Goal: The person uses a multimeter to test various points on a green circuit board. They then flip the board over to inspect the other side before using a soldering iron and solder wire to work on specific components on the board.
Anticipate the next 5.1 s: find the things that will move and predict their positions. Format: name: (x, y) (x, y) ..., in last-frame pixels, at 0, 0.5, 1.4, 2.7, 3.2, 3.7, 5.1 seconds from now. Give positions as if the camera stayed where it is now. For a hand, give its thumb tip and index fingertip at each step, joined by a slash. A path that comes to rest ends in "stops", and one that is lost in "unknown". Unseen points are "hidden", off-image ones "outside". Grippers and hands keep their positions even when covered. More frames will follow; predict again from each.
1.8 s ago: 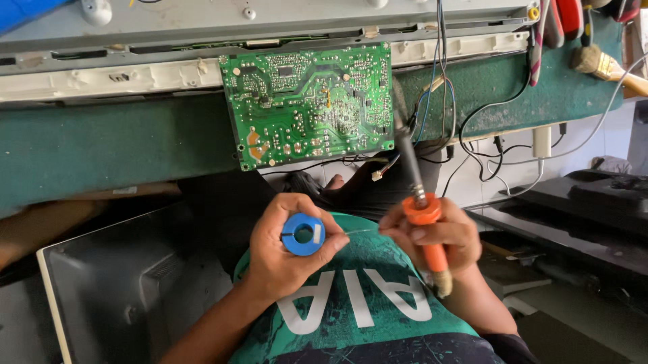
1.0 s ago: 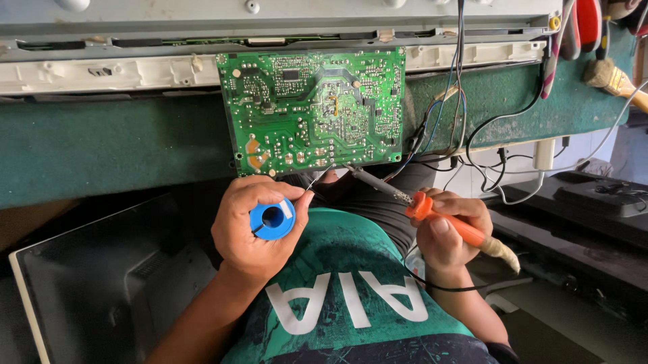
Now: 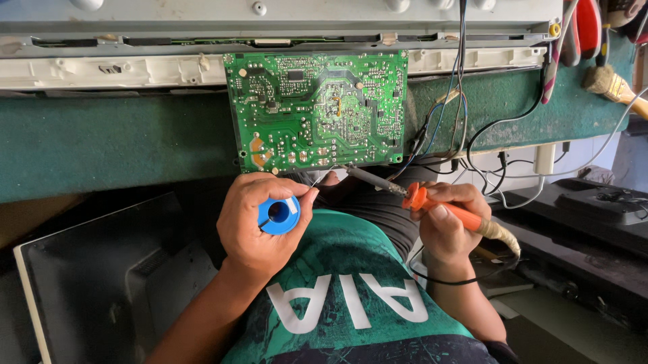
orange-handled soldering iron: (417, 197) (418, 194) (419, 194) (431, 201) stops
blue spool of solder wire: (277, 212) (280, 212) (281, 214) (310, 213) stops
left hand: (314, 191)/(292, 194) (314, 189)/(293, 193) (318, 189)/(297, 192) (341, 184)/(327, 192) (339, 182)/(329, 187) (337, 184)/(328, 188) (342, 181)/(330, 188)
right hand: (433, 211)/(431, 199) (437, 206)/(434, 194) (437, 205)/(434, 194) (447, 215)/(446, 204) stops

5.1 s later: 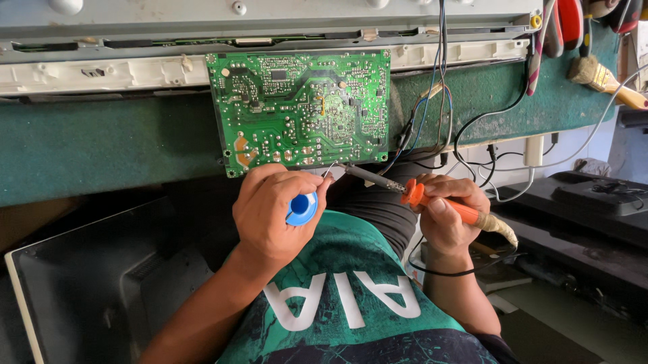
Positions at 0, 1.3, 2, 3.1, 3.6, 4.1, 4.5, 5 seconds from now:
orange-handled soldering iron: (415, 195) (432, 215) (473, 134) (407, 230) (412, 247) (403, 250) (461, 272) (490, 257)
blue spool of solder wire: (299, 206) (285, 249) (218, 209) (305, 242) (177, 243) (320, 264) (212, 240) (244, 229)
green circuit board: (301, 110) (301, 110) (316, 115) (324, 106) stops
left hand: (326, 177)/(313, 184) (326, 251)/(306, 239) (259, 209)/(238, 146) (345, 262)/(325, 230) (220, 226)/(185, 215) (357, 272)/(344, 252) (249, 224)/(216, 219) (281, 208)/(246, 200)
right hand: (431, 205)/(429, 196) (406, 241)/(444, 246) (471, 201)/(479, 158) (380, 258)/(411, 261) (428, 272)/(410, 262) (396, 276)/(404, 276) (495, 319)/(470, 295) (513, 275)/(501, 260)

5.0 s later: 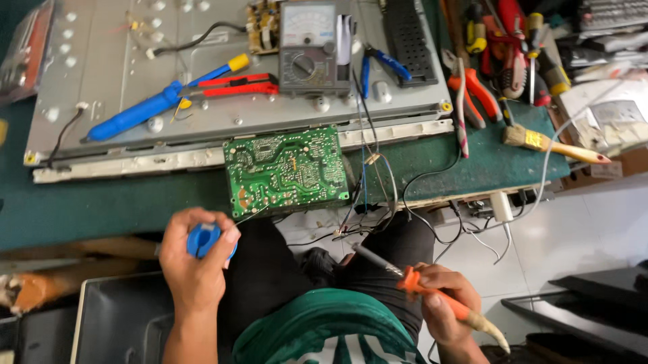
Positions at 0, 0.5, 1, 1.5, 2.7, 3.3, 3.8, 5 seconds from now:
orange-handled soldering iron: (412, 282) (391, 277) (394, 281) (330, 204) (375, 275) (375, 231) (347, 216) (342, 212)
blue spool of solder wire: (207, 242) (221, 126) (235, 145) (255, 197) (232, 144) (230, 144) (239, 150) (240, 152)
left hand: (235, 231)/(211, 223) (254, 135)/(237, 118) (259, 150)/(252, 139) (277, 210)/(267, 201) (252, 156)/(249, 139) (246, 154)/(242, 140) (252, 163)/(250, 145) (253, 164)/(251, 149)
right hand: (432, 299)/(425, 286) (414, 307)/(415, 296) (408, 292)/(411, 286) (302, 232)/(322, 224) (406, 302)/(379, 291) (375, 240)/(394, 236) (349, 223)/(361, 218) (344, 219)/(355, 217)

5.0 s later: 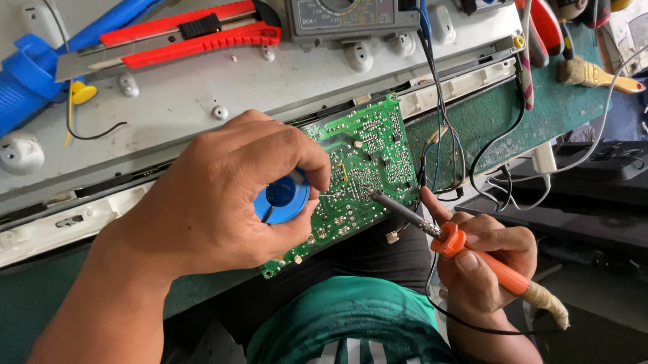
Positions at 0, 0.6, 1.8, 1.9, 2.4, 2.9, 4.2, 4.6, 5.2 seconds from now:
orange-handled soldering iron: (451, 241) (450, 242) (454, 243) (453, 243) (452, 244) (443, 252) (438, 248) stops
blue spool of solder wire: (280, 195) (272, 198) (236, 189) (232, 190) (250, 197) (283, 218) (290, 212) (294, 213) (301, 218)
left hand: (306, 208)/(314, 191) (302, 204)/(306, 195) (277, 208)/(274, 182) (270, 205)/(270, 182) (279, 210)/(283, 193) (317, 218)/(316, 219) (325, 215)/(319, 215) (326, 214)/(322, 217) (334, 215)/(329, 217)
right hand: (465, 256)/(476, 248) (465, 258)/(474, 249) (470, 257)/(481, 250) (470, 258)/(479, 249) (467, 257)/(479, 250) (456, 266)/(467, 257) (453, 260)/(459, 253) stops

